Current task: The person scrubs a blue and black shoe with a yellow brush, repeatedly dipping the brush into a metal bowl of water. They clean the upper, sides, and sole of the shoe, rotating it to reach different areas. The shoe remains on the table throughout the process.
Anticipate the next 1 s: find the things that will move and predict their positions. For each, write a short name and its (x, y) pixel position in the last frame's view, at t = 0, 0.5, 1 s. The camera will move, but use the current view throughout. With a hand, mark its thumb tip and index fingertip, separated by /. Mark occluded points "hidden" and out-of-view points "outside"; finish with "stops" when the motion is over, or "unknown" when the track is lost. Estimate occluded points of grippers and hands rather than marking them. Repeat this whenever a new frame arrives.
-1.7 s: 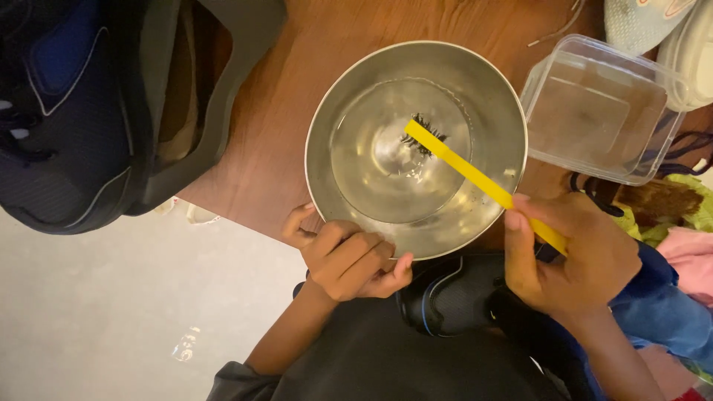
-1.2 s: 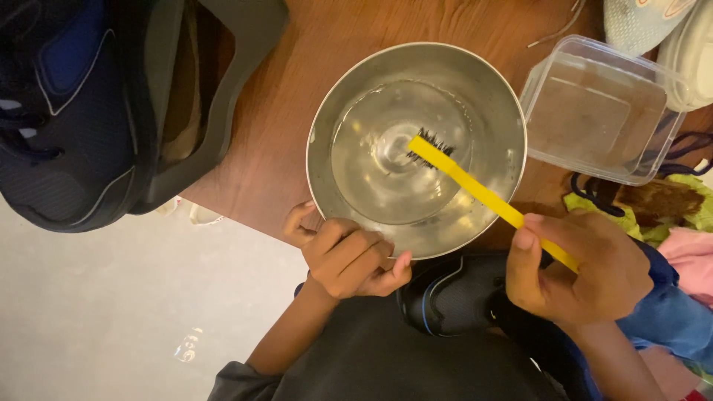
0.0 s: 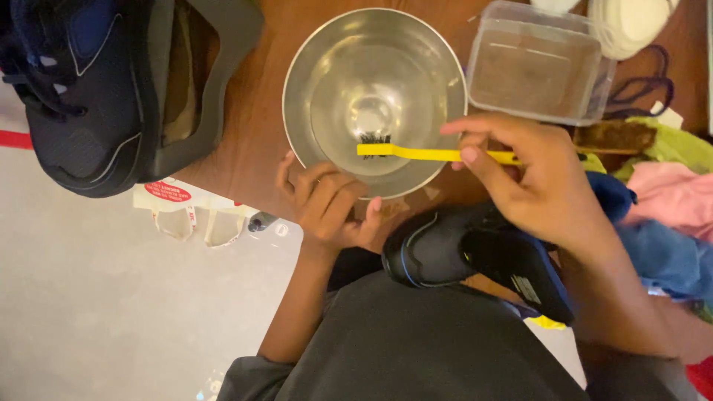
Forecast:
yellow brush: (451, 155) (625, 168) (691, 214)
blue and black laceless shoe: (496, 247) (496, 247) (510, 228)
left hand: (374, 196)/(363, 196) (484, 375)/(475, 357) (569, 255)/(557, 245)
right hand: (458, 152)/(445, 129) (702, 170)/(663, 149) outside

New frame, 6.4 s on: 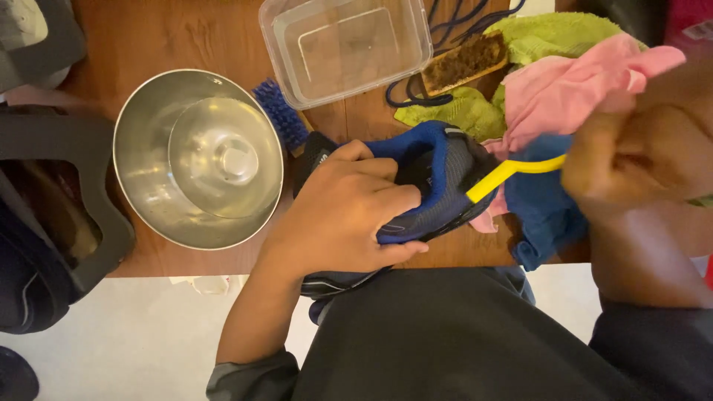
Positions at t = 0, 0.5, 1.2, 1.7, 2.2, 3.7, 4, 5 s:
yellow brush: (544, 166) (492, 231) (501, 225) (542, 204) (497, 238) (522, 214) (533, 192) (534, 204)
blue and black laceless shoe: (401, 200) (408, 209) (412, 220) (405, 228) (395, 234) (393, 240) (395, 243) (396, 247)
left hand: (426, 245)/(396, 215) (427, 261)/(407, 228) (434, 263)/(411, 239) (438, 240)/(427, 265) (424, 247)/(417, 274) (462, 257)/(416, 280) (463, 258)/(418, 283) (485, 268)/(433, 273)
right hand: (635, 75)/(627, 114) (529, 167)/(540, 213) (529, 163)/(525, 194) (570, 141)/(607, 179) (528, 181)/(544, 220) (555, 165)/(582, 191) (560, 146)/(596, 171) (587, 124)/(599, 167)

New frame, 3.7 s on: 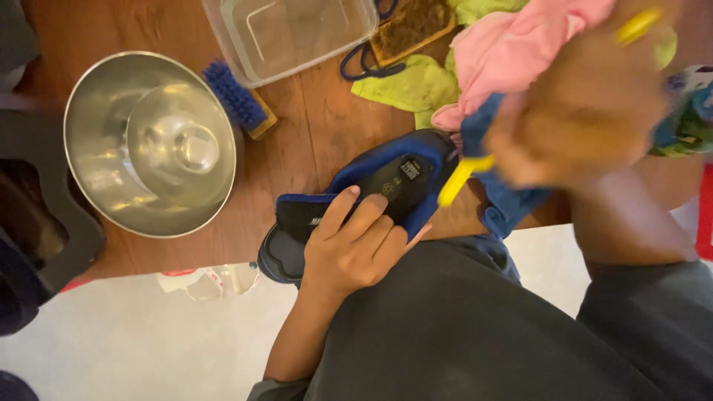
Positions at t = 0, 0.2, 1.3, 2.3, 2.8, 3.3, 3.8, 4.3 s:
yellow brush: (481, 164) (490, 140) (489, 150) (514, 107) (468, 189) (503, 116) (426, 190) (471, 193)
blue and black laceless shoe: (359, 206) (361, 208) (356, 208) (364, 185) (366, 185) (350, 167) (346, 166) (341, 176)
left hand: (429, 217)/(384, 244) (431, 218)/(386, 246) (450, 223)/(398, 232) (420, 214)/(405, 180) (415, 223)/(390, 182) (388, 183)/(349, 168) (385, 179)/(346, 165) (413, 185)/(384, 163)
right hand: (506, 109)/(537, 134) (509, 87)/(549, 112) (528, 57)/(548, 105) (518, 36)/(462, 78) (476, 132)/(500, 140) (546, 24)/(593, 53) (478, 142)/(468, 137) (506, 151)/(519, 142)

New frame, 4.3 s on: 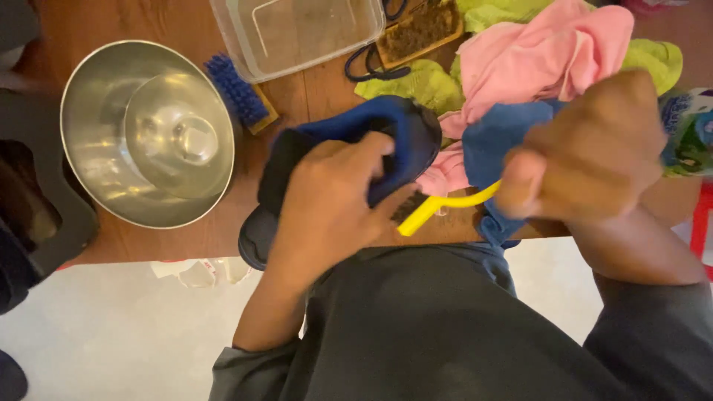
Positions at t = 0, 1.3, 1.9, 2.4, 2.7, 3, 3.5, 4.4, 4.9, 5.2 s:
yellow brush: (474, 199) (185, 142) (206, 138) (225, 149) (177, 154) (173, 164) (455, 160) (365, 252) (317, 272) (299, 289)
blue and black laceless shoe: (343, 173) (337, 178) (337, 178) (337, 178) (337, 178) (337, 178) (352, 185) (334, 196) (346, 182) (336, 186)
left hand: (415, 187)/(389, 163) (192, 208)/(183, 211) (192, 205)/(182, 209) (185, 209)/(176, 211) (196, 208)/(188, 212) (180, 226)/(182, 216) (354, 240)/(329, 180) (292, 285)/(264, 216) (311, 263)/(250, 215) (305, 269)/(239, 230)
right hand: (512, 160)/(526, 152) (205, 143)/(202, 146) (220, 147)/(221, 150) (241, 162)/(244, 161) (198, 170)/(204, 159) (206, 177)/(195, 164) (491, 182)/(498, 159) (368, 245)/(369, 251) (332, 273)/(338, 273) (318, 286)/(320, 287)

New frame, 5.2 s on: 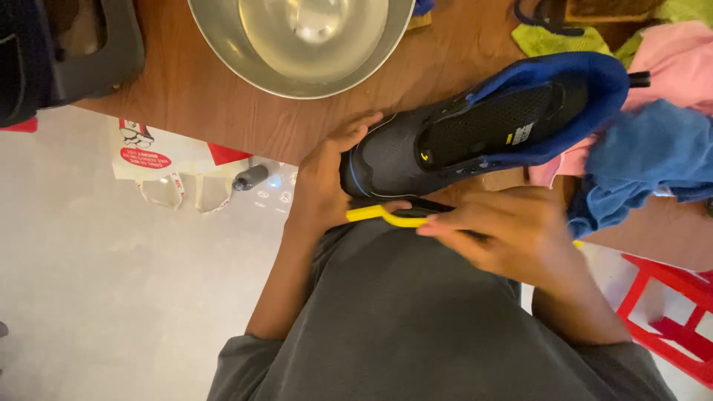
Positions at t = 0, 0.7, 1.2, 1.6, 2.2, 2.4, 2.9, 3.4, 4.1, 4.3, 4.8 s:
yellow brush: (410, 222) (392, 200) (468, 215) (433, 203) (455, 232) (443, 216) (496, 217) (573, 187) (554, 188) (611, 208) (702, 144)
blue and black laceless shoe: (481, 125) (479, 128) (484, 120) (483, 130) (481, 130) (481, 129) (485, 129) (499, 121) (506, 119) (514, 121) (538, 122)
left hand: (409, 205)/(366, 134) (405, 204)/(355, 147) (409, 209)/(373, 120) (414, 209)/(375, 148) (415, 210)/(379, 141) (412, 209)/(374, 136) (417, 206)/(392, 131) (444, 193)/(449, 103) (466, 185)/(498, 103) (495, 182)/(526, 136) (549, 160)/(521, 163)
right hand: (433, 224)/(442, 224) (407, 224)/(419, 213) (471, 228)/(473, 225) (453, 230)/(465, 222) (477, 257)/(477, 249) (467, 246)/(469, 240) (531, 231)/(522, 223) (612, 202)/(602, 191) (610, 191)/(602, 185) (643, 207)/(634, 189) (683, 204)/(652, 195)

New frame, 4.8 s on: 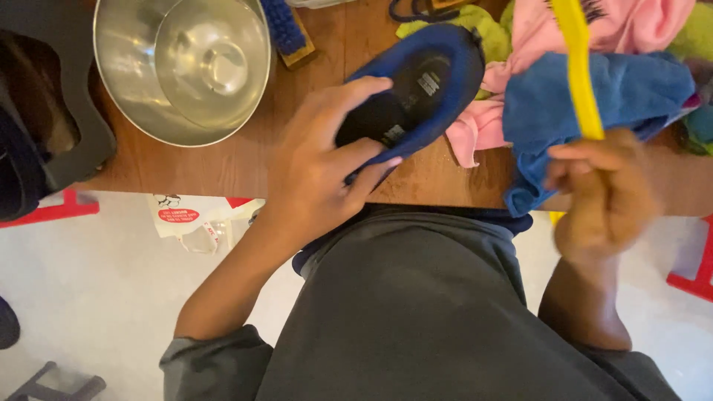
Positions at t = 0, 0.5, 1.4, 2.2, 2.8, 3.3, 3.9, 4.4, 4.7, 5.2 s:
yellow brush: (582, 89) (460, 128) (442, 121) (521, 102) (253, 84) (244, 94) (243, 95) (261, 80) (249, 83) (302, 72)
blue and black laceless shoe: (401, 111) (355, 142) (370, 227) (335, 160) (258, 145) (253, 139) (250, 137) (253, 139) (261, 148) (285, 143)
left hand: (397, 145)/(377, 154) (376, 173)/(356, 196) (357, 293)/(370, 285) (317, 211)/(335, 206) (252, 214)/(227, 155) (205, 189)/(240, 147) (205, 186)/(239, 145) (207, 188)/(240, 146) (215, 194)/(240, 160) (318, 205)/(319, 198)
right hand: (582, 154)/(556, 150) (398, 239)/(459, 137) (466, 170)/(442, 132) (549, 128)/(501, 132) (270, 112)/(272, 83) (262, 114)/(246, 97) (262, 117)/(249, 94) (279, 100)/(281, 82) (269, 91)/(271, 76) (339, 65)/(337, 56)

